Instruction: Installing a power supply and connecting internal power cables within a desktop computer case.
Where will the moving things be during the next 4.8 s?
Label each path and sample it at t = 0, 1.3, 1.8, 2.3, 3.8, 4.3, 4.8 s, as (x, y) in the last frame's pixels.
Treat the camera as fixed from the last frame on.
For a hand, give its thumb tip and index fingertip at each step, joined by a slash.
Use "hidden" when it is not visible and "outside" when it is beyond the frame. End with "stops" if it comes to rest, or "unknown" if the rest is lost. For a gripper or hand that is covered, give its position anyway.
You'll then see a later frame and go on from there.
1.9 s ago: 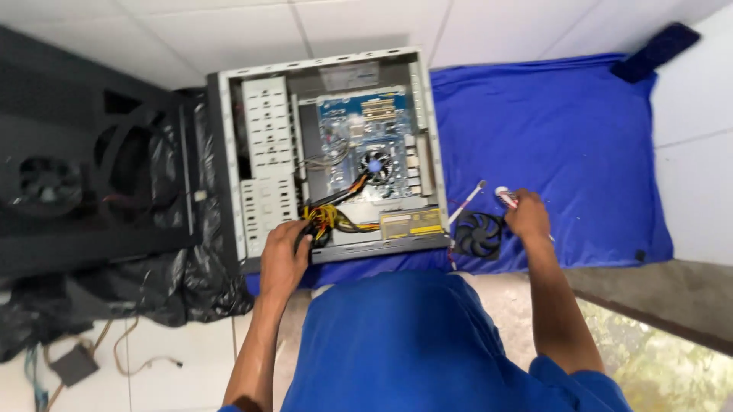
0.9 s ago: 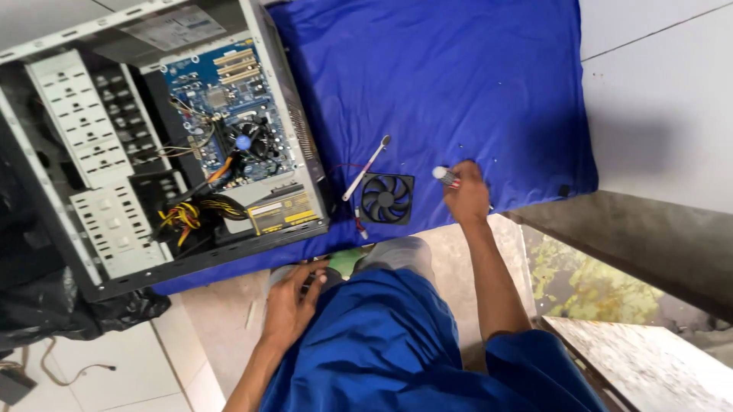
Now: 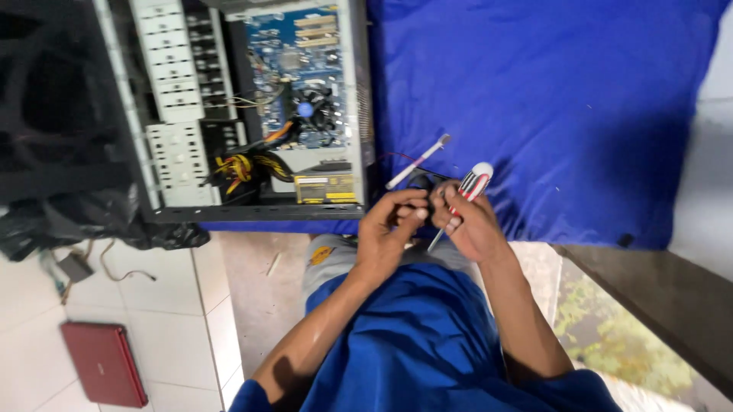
red and white handled screwdriver: (464, 197) (467, 224) (453, 227) (455, 225) (510, 213) (503, 207) (505, 213)
left hand: (422, 212)/(421, 193) (375, 224)/(374, 216) (380, 228)/(381, 217) (381, 226)/(383, 219) (385, 180)/(388, 168) (387, 179)/(394, 166) (428, 179)/(425, 176)
right hand: (445, 187)/(439, 190) (485, 228)/(496, 208) (474, 236)/(486, 214) (475, 235)/(487, 215) (517, 228)/(525, 220) (508, 225)/(517, 214) (514, 229)/(517, 210)

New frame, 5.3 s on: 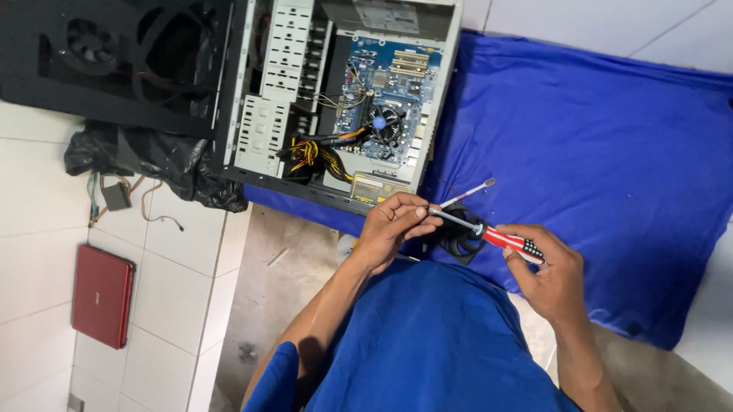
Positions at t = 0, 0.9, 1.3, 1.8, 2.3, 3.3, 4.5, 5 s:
red and white handled screwdriver: (490, 236) (462, 223) (477, 233) (473, 227) (479, 199) (474, 197) stops
small screw: (428, 209) (408, 204) (428, 217) (433, 209) (443, 179) (438, 177) hidden hidden
left hand: (424, 210)/(428, 203) (405, 207)/(408, 195) (403, 215)/(399, 191) (403, 196)/(403, 173) (400, 192)/(398, 183) (405, 182)/(389, 166) (410, 187)/(383, 171) (416, 186)/(382, 176)
right hand: (505, 248)/(499, 231) (467, 232)/(468, 216) (482, 242)/(483, 228) (476, 233)/(478, 224) (483, 204)/(486, 196) (478, 201)/(481, 194) (474, 209)/(484, 184) (473, 207)/(477, 192)

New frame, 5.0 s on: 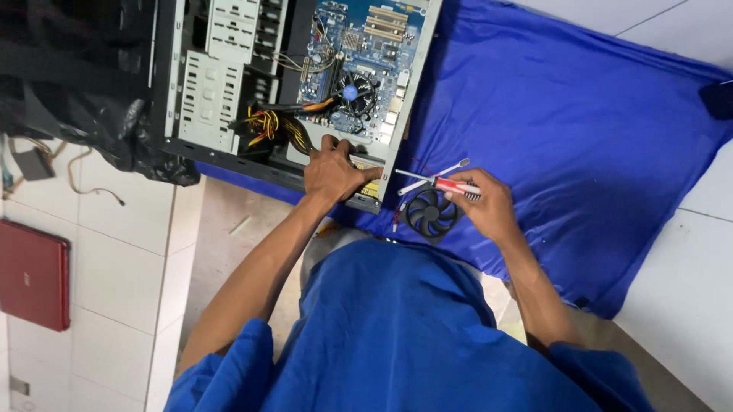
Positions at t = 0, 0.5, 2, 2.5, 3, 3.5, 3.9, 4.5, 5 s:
right hand: (445, 195)/(450, 179) (452, 182)/(443, 177) (454, 183)/(449, 185) (442, 201)/(456, 173) (448, 192)/(450, 180) (450, 182)/(445, 195) (451, 181)/(446, 181) (442, 200)/(444, 179) (445, 190)/(443, 187)

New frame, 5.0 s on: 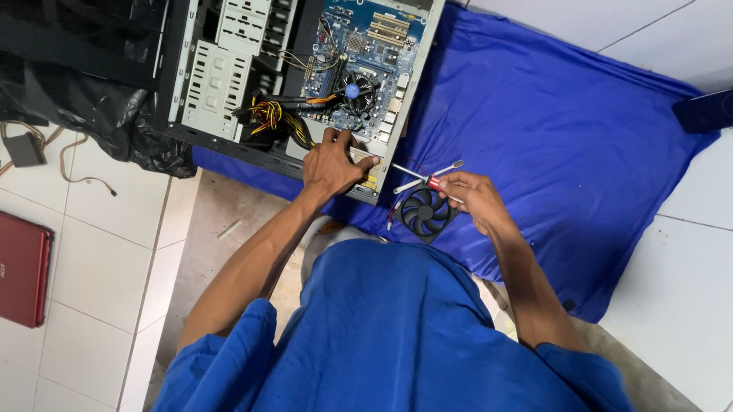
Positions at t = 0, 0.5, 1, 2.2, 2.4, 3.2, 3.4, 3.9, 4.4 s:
red and white handled screwdriver: (435, 182) (441, 183) (499, 215) (486, 217) stops
yellow, orange and black power cable bundle: (273, 110) (273, 110) (273, 110) (237, 94) (237, 90) (264, 92) (279, 115) stops
thin front panel wires: (293, 61) (293, 61) (293, 61) (293, 61) (293, 61) (293, 61) (293, 61) (330, 42) (333, 29)
left hand: (376, 160)/(352, 149) (377, 158)/(349, 147) (348, 154)/(337, 140) (245, 88)/(254, 82) (215, 79)/(222, 71) (274, 107)/(283, 101) (282, 127)/(290, 123) (310, 76)/(315, 73) (327, 43)/(323, 28)
right hand: (439, 184)/(437, 182) (443, 189)/(443, 178) (494, 224)/(506, 215) (315, 124)/(306, 116) (283, 87)/(287, 69) (294, 77)/(298, 33) (297, 81)/(308, 61) (314, 118)/(323, 95) (307, 123)/(316, 100)

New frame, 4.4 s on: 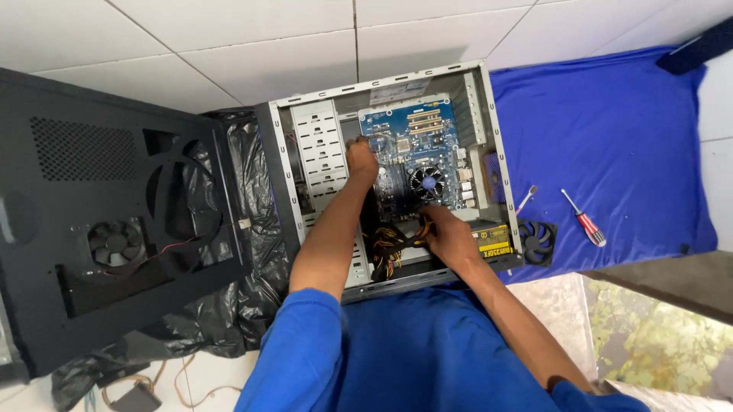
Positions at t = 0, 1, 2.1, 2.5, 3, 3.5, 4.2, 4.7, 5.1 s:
yellow, orange and black power cable bundle: (395, 241) (380, 223) (375, 219) (377, 219) (376, 221) (373, 226) (371, 226) (383, 227) (392, 235)
thin front panel wires: (369, 144) (372, 162) stops
left hand: (372, 157)/(362, 148) (332, 179)/(327, 167) (332, 172)/(327, 166) (331, 173)/(326, 165) (336, 179)/(334, 171) (343, 176)/(337, 172) (352, 201)/(352, 188) (370, 198)/(366, 187) (380, 184)/(375, 183)
right hand: (425, 232)/(420, 210) (383, 184)/(381, 174) (382, 189)/(375, 178) (381, 192)/(380, 190) (380, 186)/(382, 183) (380, 181)/(381, 182) (374, 188)/(376, 186) (379, 188)/(378, 184) (424, 199)/(416, 192)

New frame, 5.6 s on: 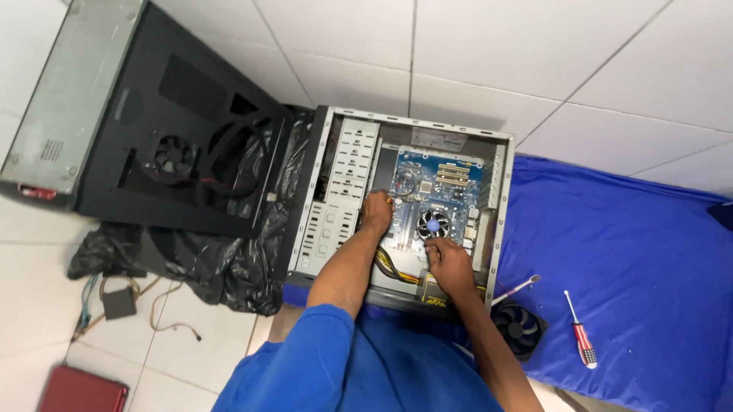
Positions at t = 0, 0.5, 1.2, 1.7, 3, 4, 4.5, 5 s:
thin front panel wires: (403, 190) (403, 190) (403, 190) (403, 190) (397, 191) (395, 179) (409, 161) (400, 161)
left hand: (389, 208)/(388, 206) (389, 206)/(390, 204) (387, 211)/(390, 206) (382, 216)/(388, 200) (386, 193)/(381, 182) (395, 199)/(394, 204) (411, 186)/(414, 185) (401, 183)/(399, 184)
right hand: (430, 249)/(426, 246) (430, 248)/(426, 244) (432, 248)/(428, 246) (430, 251)/(425, 248) (454, 280)/(450, 278) stops

